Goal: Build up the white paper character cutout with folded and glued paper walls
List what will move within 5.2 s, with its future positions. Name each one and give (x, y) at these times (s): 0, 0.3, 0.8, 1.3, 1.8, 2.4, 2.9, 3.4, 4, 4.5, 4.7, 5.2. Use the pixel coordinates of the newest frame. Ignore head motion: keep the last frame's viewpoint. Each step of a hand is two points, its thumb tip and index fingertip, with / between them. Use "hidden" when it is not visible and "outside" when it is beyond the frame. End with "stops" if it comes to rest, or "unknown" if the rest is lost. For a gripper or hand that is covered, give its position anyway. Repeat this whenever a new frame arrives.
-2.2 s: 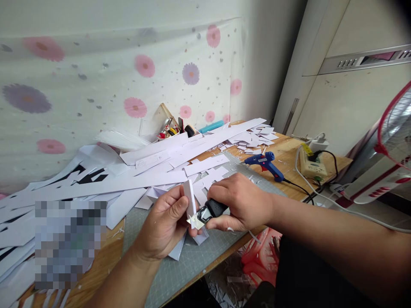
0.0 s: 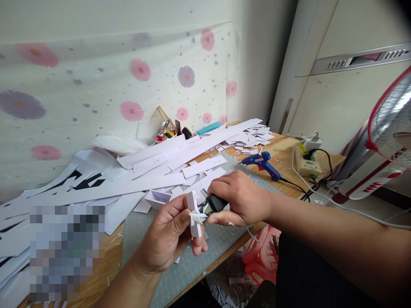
small white folded paper piece: (194, 214) (196, 218) (190, 203) (181, 193) (177, 192) (182, 194) (187, 204) (188, 211) (185, 212) (179, 206) (182, 208) (177, 205)
black utility knife: (218, 203) (219, 196) (220, 169) (218, 174) (218, 177) (220, 181) (222, 207) (219, 214) (214, 211) (211, 236) (216, 215) (216, 217)
left hand: (192, 210)/(196, 219) (195, 211)/(200, 221) (195, 200)/(196, 211) (184, 191)/(182, 195) (181, 190)/(182, 176) (184, 188)/(177, 189) (188, 189)/(185, 198) (191, 193)/(189, 205) (190, 196)/(186, 205) (184, 190)/(178, 202) (185, 190)/(181, 206) (182, 188)/(178, 199)
right hand: (205, 226)/(214, 206) (206, 215)/(215, 199) (205, 173)/(219, 178) (205, 180)/(216, 182) (204, 184)/(216, 183) (205, 191)/(208, 179) (208, 199)/(223, 214) (203, 210)/(220, 219) (200, 205)/(218, 218) (196, 234)/(218, 234) (199, 209)/(220, 219) (203, 217)/(223, 221)

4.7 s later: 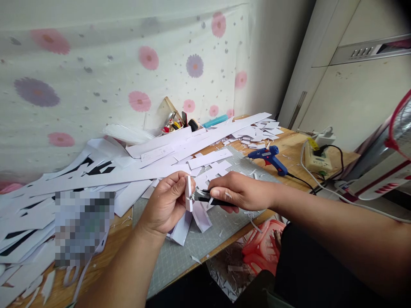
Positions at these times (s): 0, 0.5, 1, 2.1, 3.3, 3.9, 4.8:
small white folded paper piece: (189, 193) (184, 191) (138, 250) hidden (53, 261) (63, 251) (80, 235)
black utility knife: (222, 202) (221, 204) (230, 175) (227, 177) stops
left hand: (192, 177)/(188, 193) (190, 175)/(185, 186) (141, 231)/(142, 233) unknown
right hand: (206, 195)/(225, 207) (209, 203)/(228, 209) (227, 178)/(227, 175) (225, 180)/(225, 177) stops

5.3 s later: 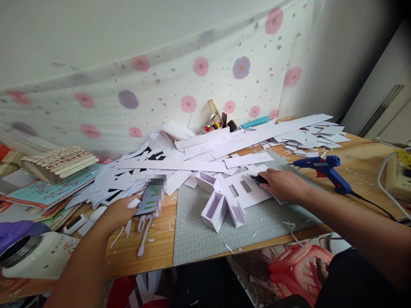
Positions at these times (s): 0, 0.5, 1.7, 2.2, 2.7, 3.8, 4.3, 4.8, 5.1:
small white folded paper piece: (134, 204) (134, 204) (129, 208) (132, 206) (130, 207) (139, 210) (137, 208) (143, 208) (148, 194)
left hand: (136, 207)/(144, 198) (137, 210)/(146, 198) (133, 211)/(139, 199) (135, 211)/(145, 197) (132, 212)/(140, 200) (140, 217)/(151, 202) (137, 215)/(149, 201) (144, 214)/(155, 200) (160, 196)/(161, 188)

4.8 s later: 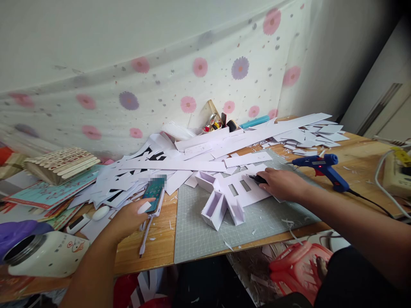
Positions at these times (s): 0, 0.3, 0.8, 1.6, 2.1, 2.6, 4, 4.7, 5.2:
small white folded paper piece: (144, 208) (149, 194) (235, 167) (145, 202) (139, 189) (147, 180) (149, 184) (151, 188) (138, 179)
left hand: (145, 214)/(155, 200) (160, 195)/(162, 187) (239, 168)/(231, 175) (144, 202)/(148, 194) (137, 192)/(144, 183) (146, 183)/(152, 177) (148, 184)/(153, 179) (152, 186)/(157, 185) (141, 180)/(143, 174)

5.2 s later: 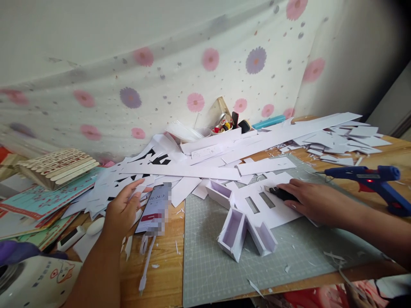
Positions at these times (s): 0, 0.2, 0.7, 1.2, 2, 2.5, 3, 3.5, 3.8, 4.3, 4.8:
small white folded paper piece: (139, 189) (166, 193) (261, 180) (235, 181) (247, 187) (257, 195) (266, 210) (270, 216) (270, 216) (264, 208) (258, 196)
black utility knife: (286, 195) (284, 193) (293, 197) (318, 201) stops
blue hot glue gun: (369, 177) (369, 177) (369, 177) (369, 177) (366, 173) (363, 168) (324, 196) (325, 201) (327, 202) (332, 206) (348, 206)
left hand: (142, 191)/(145, 182) (172, 194)/(173, 189) (266, 180)/(267, 183) (240, 180)/(234, 176) (246, 181)/(233, 177) (253, 188)/(245, 185) (258, 197)/(254, 195) (261, 200)/(257, 200) (260, 201)/(257, 200) (260, 195)/(252, 194) (252, 191)/(243, 186)
right hand: (287, 198)/(278, 189) (286, 197)/(278, 190) (298, 194)/(285, 187) (403, 157)/(398, 161) unknown

